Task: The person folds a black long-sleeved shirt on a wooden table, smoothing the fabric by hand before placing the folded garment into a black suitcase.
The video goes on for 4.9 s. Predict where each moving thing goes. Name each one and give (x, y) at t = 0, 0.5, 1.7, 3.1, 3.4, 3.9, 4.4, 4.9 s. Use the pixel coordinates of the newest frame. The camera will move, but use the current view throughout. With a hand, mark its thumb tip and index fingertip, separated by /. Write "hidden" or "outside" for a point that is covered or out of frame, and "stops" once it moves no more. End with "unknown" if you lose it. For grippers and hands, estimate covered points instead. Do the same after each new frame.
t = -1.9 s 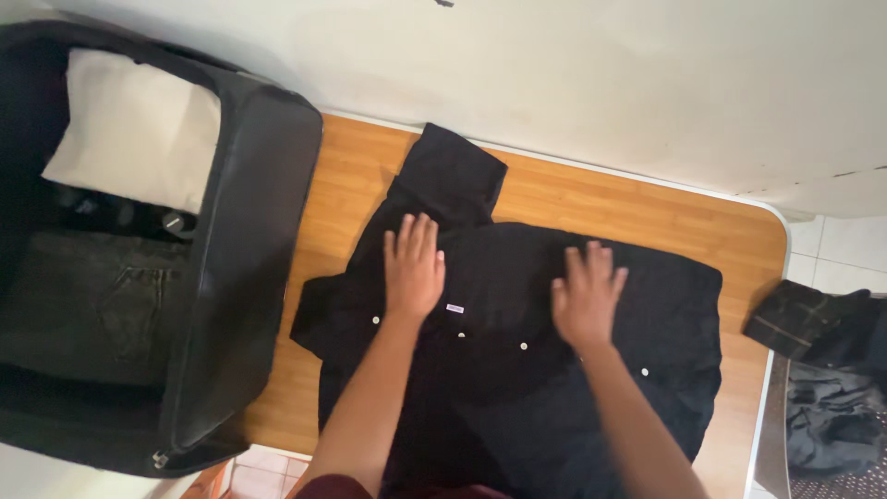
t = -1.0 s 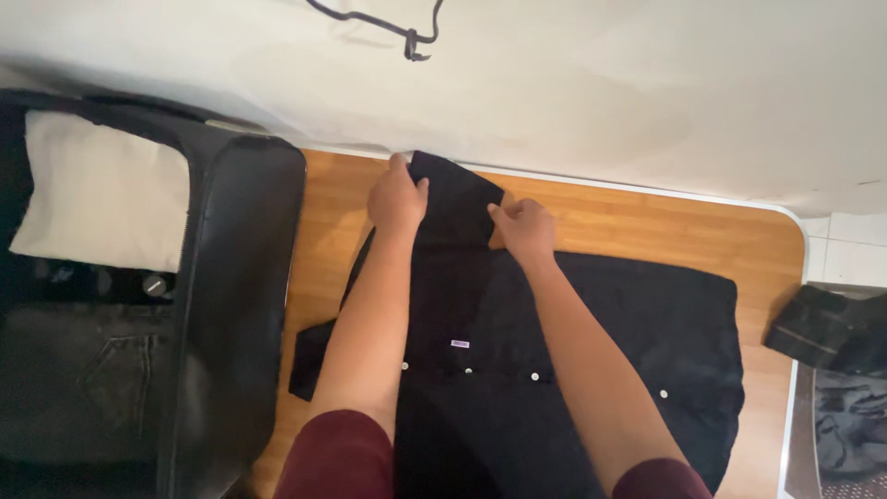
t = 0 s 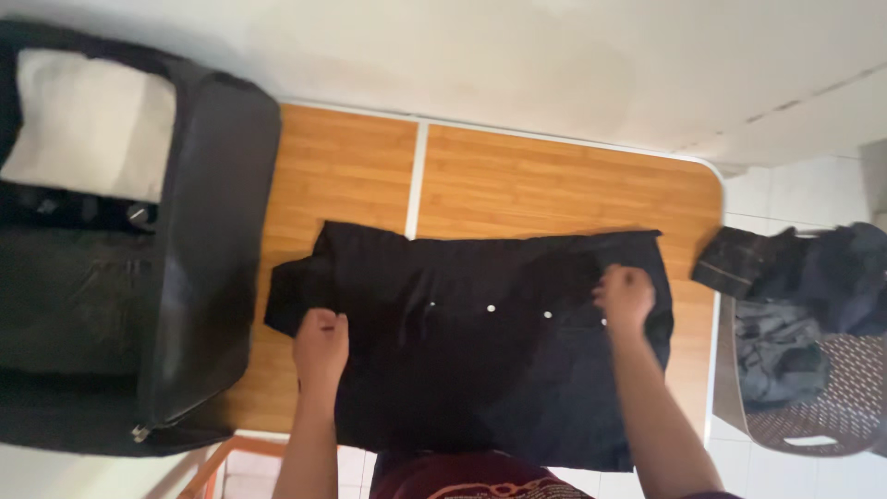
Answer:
black button-up shirt: (478, 340) (481, 337) (484, 356) (491, 346) (491, 346) (492, 343) (492, 327) (487, 329)
left hand: (341, 317)/(333, 320) (359, 277)/(333, 272) (305, 341)/(314, 332) (428, 267)/(408, 243) (436, 272)/(381, 229) (438, 271)/(379, 228) (413, 263)/(381, 234) (432, 313)/(387, 282)
right hand: (615, 267)/(611, 269) (655, 239)/(650, 240) (653, 331)/(652, 330) (530, 301)/(537, 281) (490, 299)/(496, 265) (630, 298)/(651, 270) (603, 281)/(631, 251) (502, 357)/(509, 321)

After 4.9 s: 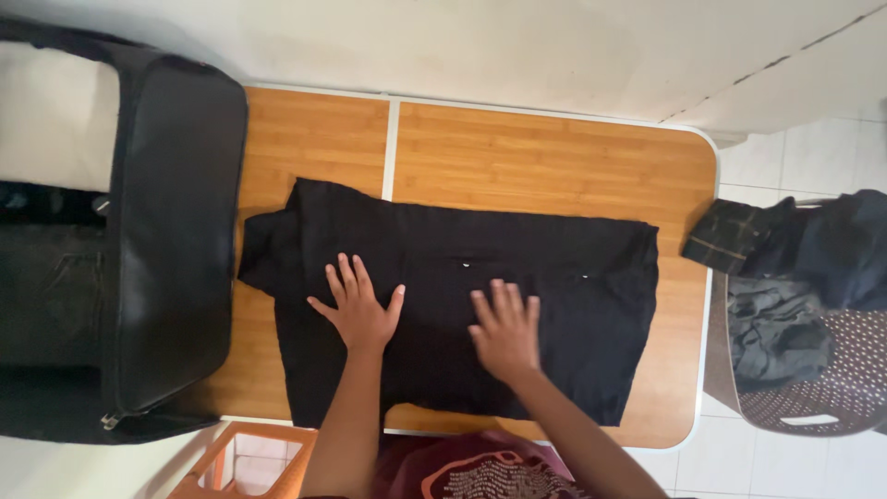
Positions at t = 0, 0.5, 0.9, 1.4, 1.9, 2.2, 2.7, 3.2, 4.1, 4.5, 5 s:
black button-up shirt: (455, 302) (455, 302) (455, 302) (455, 302) (455, 302) (464, 306) (468, 297) (462, 275) (447, 281) stops
left hand: (400, 288)/(352, 258) (401, 303)/(359, 268) (387, 386)/(356, 359) (388, 396)/(356, 364) (372, 447)/(361, 411) (368, 440)/(366, 421) (338, 377)/(334, 368) (359, 251)/(345, 237) (323, 368)/(300, 350) (305, 360)/(302, 341) (288, 337)/(282, 326)
right hand: (473, 328)/(478, 291) (576, 339)/(603, 309) (416, 380)/(417, 344) (604, 376)/(627, 349) (585, 417)/(590, 397) (594, 412)/(596, 404) (616, 367)/(619, 365) (610, 288)/(615, 287) (386, 294)/(378, 280) (310, 287)/(292, 249) (310, 231)/(321, 214)

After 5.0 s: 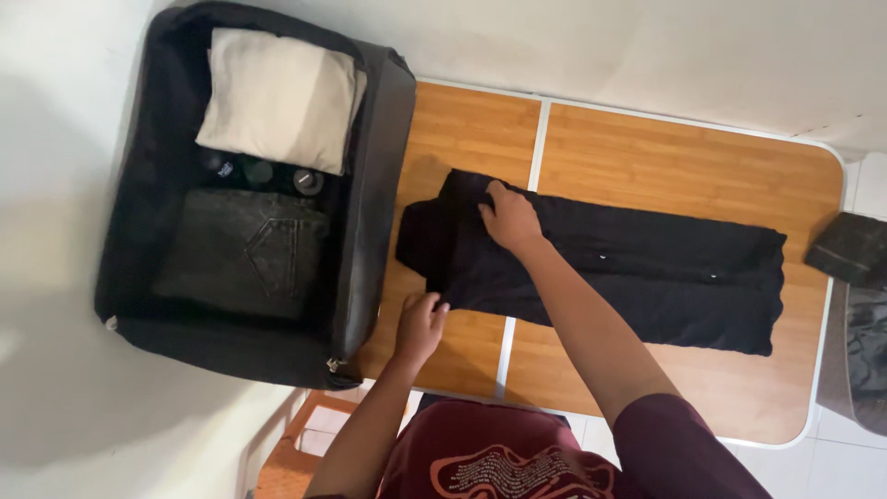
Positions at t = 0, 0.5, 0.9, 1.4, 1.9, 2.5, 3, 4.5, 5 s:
black button-up shirt: (593, 268) (591, 269) (586, 266) (586, 266) (586, 266) (592, 271) (588, 272) (594, 286) (606, 300)
left hand: (446, 305)/(437, 294) (435, 300)/(426, 301) (444, 302)/(440, 296) (550, 294)/(524, 255) (552, 294)/(529, 256) (554, 280)/(526, 246) (565, 295)/(532, 269) (674, 407)/(665, 406) (697, 432)/(669, 423)
right hand: (482, 207)/(491, 193) (517, 224)/(522, 208) (569, 316)/(574, 300) (558, 305)/(565, 273) (729, 317)/(760, 296) (715, 361)/(761, 340) (720, 343)/(741, 309) (753, 344)/(766, 330) (752, 349)/(753, 339)

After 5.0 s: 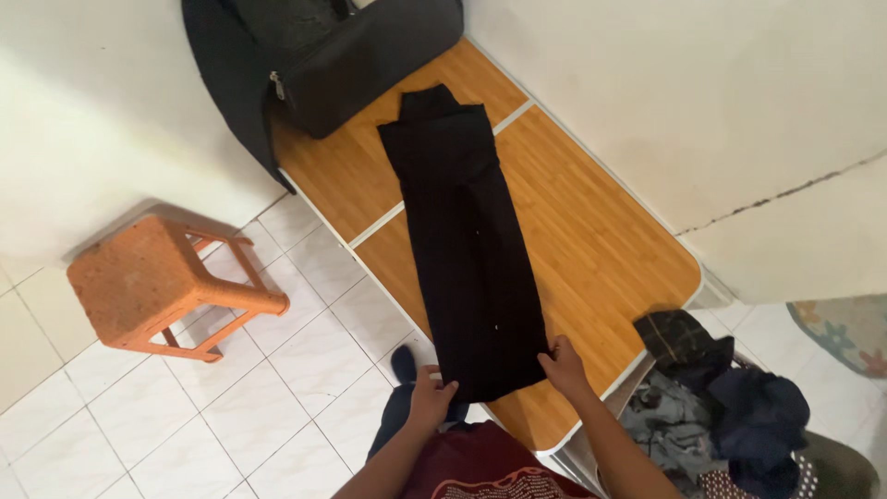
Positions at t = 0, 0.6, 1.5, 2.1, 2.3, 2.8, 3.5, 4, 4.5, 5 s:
black button-up shirt: (467, 249) (458, 213) (452, 188) (465, 218) (463, 227) (468, 230) (470, 230) (470, 228) (468, 233) (464, 210)
left hand: (455, 383)/(441, 369) (430, 309)/(445, 309) (435, 269)/(426, 248) (439, 341)/(448, 347) (460, 366)/(456, 358) (482, 377)/(473, 345) (466, 363)/(459, 365) (475, 374)/(468, 371) (486, 372)/(478, 362) (475, 329)/(465, 319)
right hand: (542, 352)/(548, 347) (556, 276)/(539, 284) (514, 238)/(511, 221) (560, 303)/(552, 319) (546, 323)/(544, 332) (525, 348)/(533, 328) (546, 335)/(564, 349) (542, 343)/(548, 347) (535, 342)/(533, 341) (534, 300)/(533, 292)

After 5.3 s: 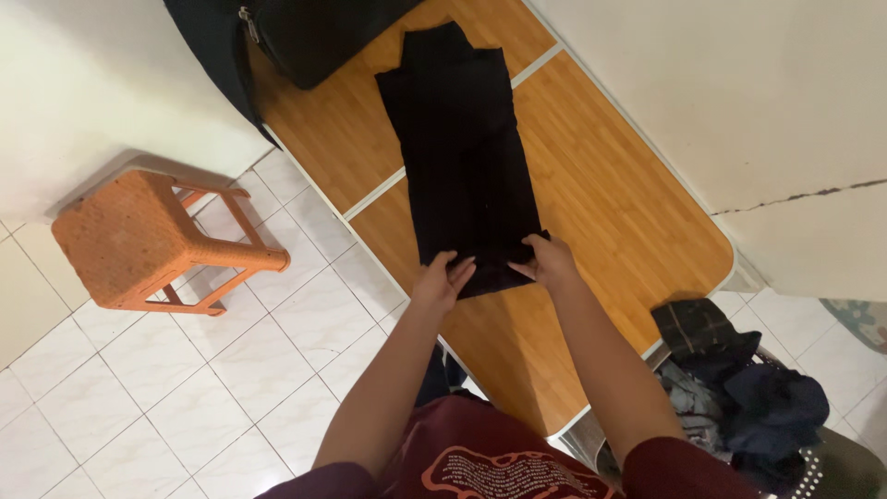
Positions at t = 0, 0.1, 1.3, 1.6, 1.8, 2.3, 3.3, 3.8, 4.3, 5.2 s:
black button-up shirt: (464, 169) (461, 168) (456, 164) (456, 164) (456, 164) (460, 170) (454, 214) (460, 204) (464, 213) (450, 196)
left hand: (453, 251)/(446, 253) (443, 232)/(436, 240) (467, 255)/(455, 222) (466, 257)/(452, 223) (466, 256)/(453, 221) (463, 310)/(455, 276) (404, 323)/(412, 305) (396, 326)/(384, 294) (400, 312)/(400, 305) (368, 288)/(382, 282)
right hand: (525, 237)/(522, 233) (521, 220)/(519, 222) (479, 249)/(477, 217) (486, 247)/(489, 216) (484, 244)/(488, 214) (533, 288)/(529, 255) (501, 341)/(497, 320) (484, 343)/(493, 316) (495, 332)/(526, 327) (505, 310)/(491, 302)

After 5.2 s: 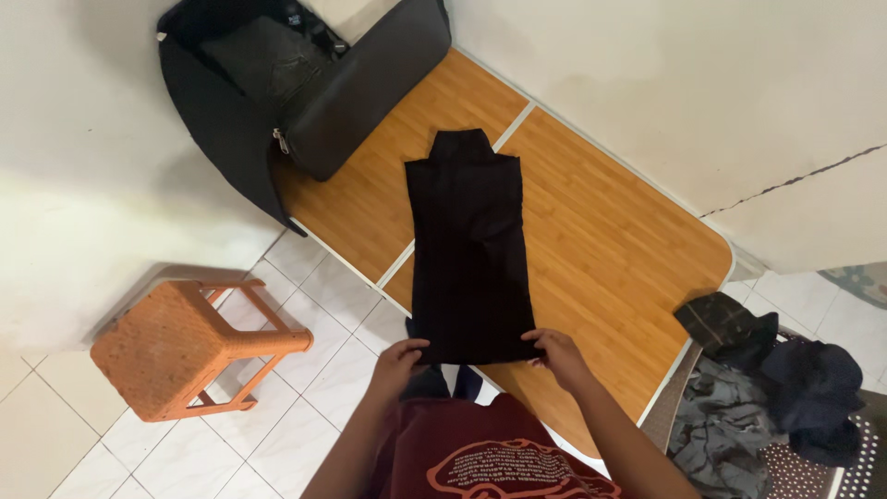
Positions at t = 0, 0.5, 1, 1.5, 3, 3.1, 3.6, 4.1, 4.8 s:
black button-up shirt: (468, 252) (466, 205) (461, 199) (456, 200) (461, 208) (460, 210) (469, 228) (462, 237) (459, 196)
left hand: (417, 351)/(426, 342) (417, 250)/(421, 247) (414, 222)/(401, 209) (456, 244)/(452, 220) (458, 299)/(460, 262) (456, 295)/(459, 263) (431, 297)/(438, 278) (397, 297)/(400, 285) (421, 162)/(416, 156)
right hand: (541, 341)/(525, 337) (534, 251)/(528, 250) (522, 219)/(529, 211) (457, 248)/(458, 223) (491, 275)/(488, 255) (487, 279)/(487, 259) (491, 316)/(493, 291) (486, 316)/(483, 304) (512, 197)/(518, 200)

